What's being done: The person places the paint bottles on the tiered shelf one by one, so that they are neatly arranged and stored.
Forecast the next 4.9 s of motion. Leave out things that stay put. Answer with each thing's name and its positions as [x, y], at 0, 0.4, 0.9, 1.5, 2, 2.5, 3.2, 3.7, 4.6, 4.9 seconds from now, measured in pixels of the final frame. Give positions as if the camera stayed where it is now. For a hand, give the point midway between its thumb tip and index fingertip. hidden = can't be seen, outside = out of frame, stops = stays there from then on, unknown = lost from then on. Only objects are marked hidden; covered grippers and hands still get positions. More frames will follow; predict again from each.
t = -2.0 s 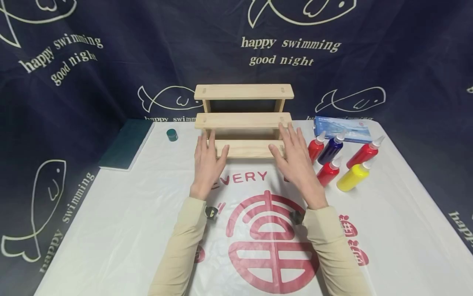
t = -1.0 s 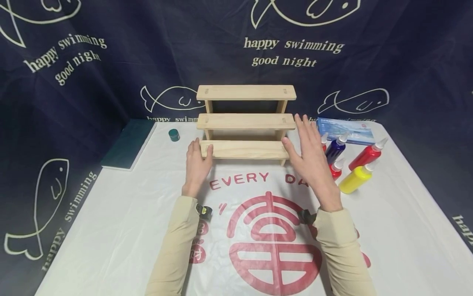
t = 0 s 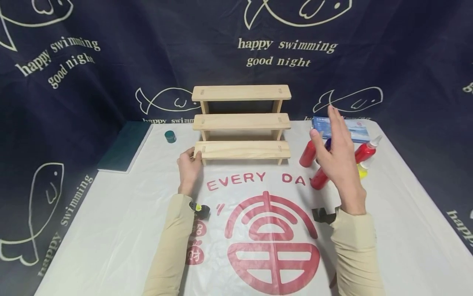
yellow paint bottle: [361, 172] [361, 172] [361, 172] [361, 172] [361, 172] [356, 176] [354, 175] [362, 165] [370, 155] [359, 152]
right hand: [326, 119] [352, 117] [381, 122] [383, 140] [372, 156] [357, 173] [353, 174] [363, 165] [367, 156] [357, 152]

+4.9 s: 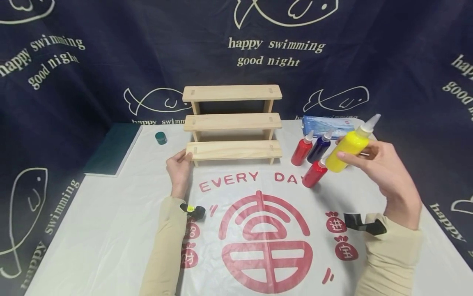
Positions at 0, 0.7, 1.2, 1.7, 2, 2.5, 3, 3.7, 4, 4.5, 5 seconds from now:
yellow paint bottle: [349, 149] [307, 144] [289, 138] [275, 130] [270, 122] [264, 112] [260, 108] stops
right hand: [345, 150] [305, 144] [288, 139] [274, 129] [270, 120] [262, 110] [259, 106] [258, 108] [266, 102] [287, 95] [315, 96]

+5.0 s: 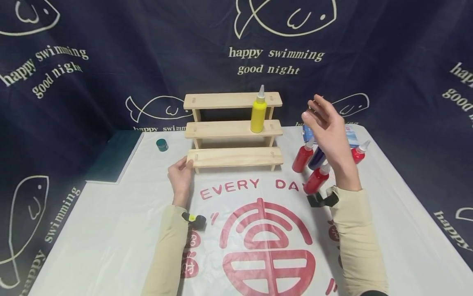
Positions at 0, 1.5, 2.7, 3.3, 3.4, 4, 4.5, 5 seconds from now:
red paint bottle: [357, 155] [357, 155] [349, 160] [348, 159] [349, 156] [353, 142] [345, 132] [320, 131]
right hand: [314, 105] [380, 131] [349, 158] [349, 158] [350, 155] [356, 141] [347, 130] [322, 129]

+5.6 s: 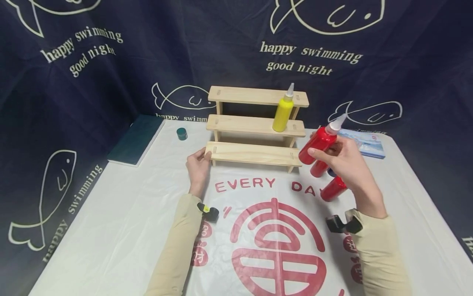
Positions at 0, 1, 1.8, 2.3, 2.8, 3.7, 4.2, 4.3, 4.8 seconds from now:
red paint bottle: [319, 143] [278, 138] [262, 118] [257, 113] stops
right hand: [317, 142] [277, 138] [260, 118] [255, 112] [254, 110] [271, 98] [308, 104] [318, 108] [351, 132]

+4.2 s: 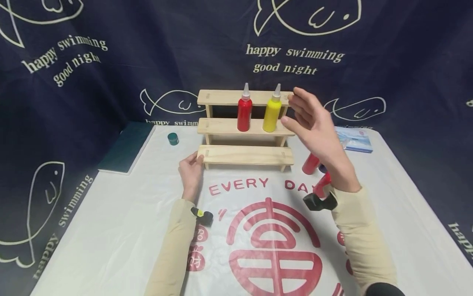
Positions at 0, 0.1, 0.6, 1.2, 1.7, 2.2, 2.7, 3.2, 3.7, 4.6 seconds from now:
red paint bottle: [323, 186] [323, 186] [323, 186] [323, 186] [323, 186] [328, 182] [322, 180] [309, 169] [292, 156] [278, 145]
right hand: [293, 104] [302, 107] [335, 129] [342, 154] [335, 172] [325, 181] [323, 178] [307, 166] [292, 151] [277, 141]

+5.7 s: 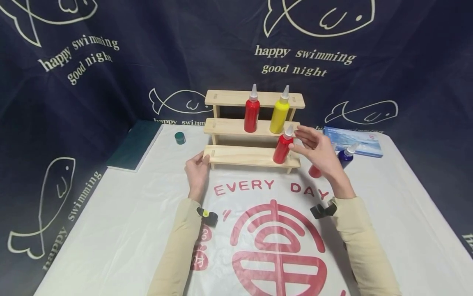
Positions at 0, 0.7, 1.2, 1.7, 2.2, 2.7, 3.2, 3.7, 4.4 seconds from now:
dark blue paint bottle: [344, 159] [344, 159] [344, 159] [344, 159] [340, 161] [342, 161] [352, 159] [356, 157] [346, 161]
right hand: [298, 136] [337, 126] [361, 128] [353, 147] [340, 164] [342, 165] [352, 164] [357, 160] [342, 162]

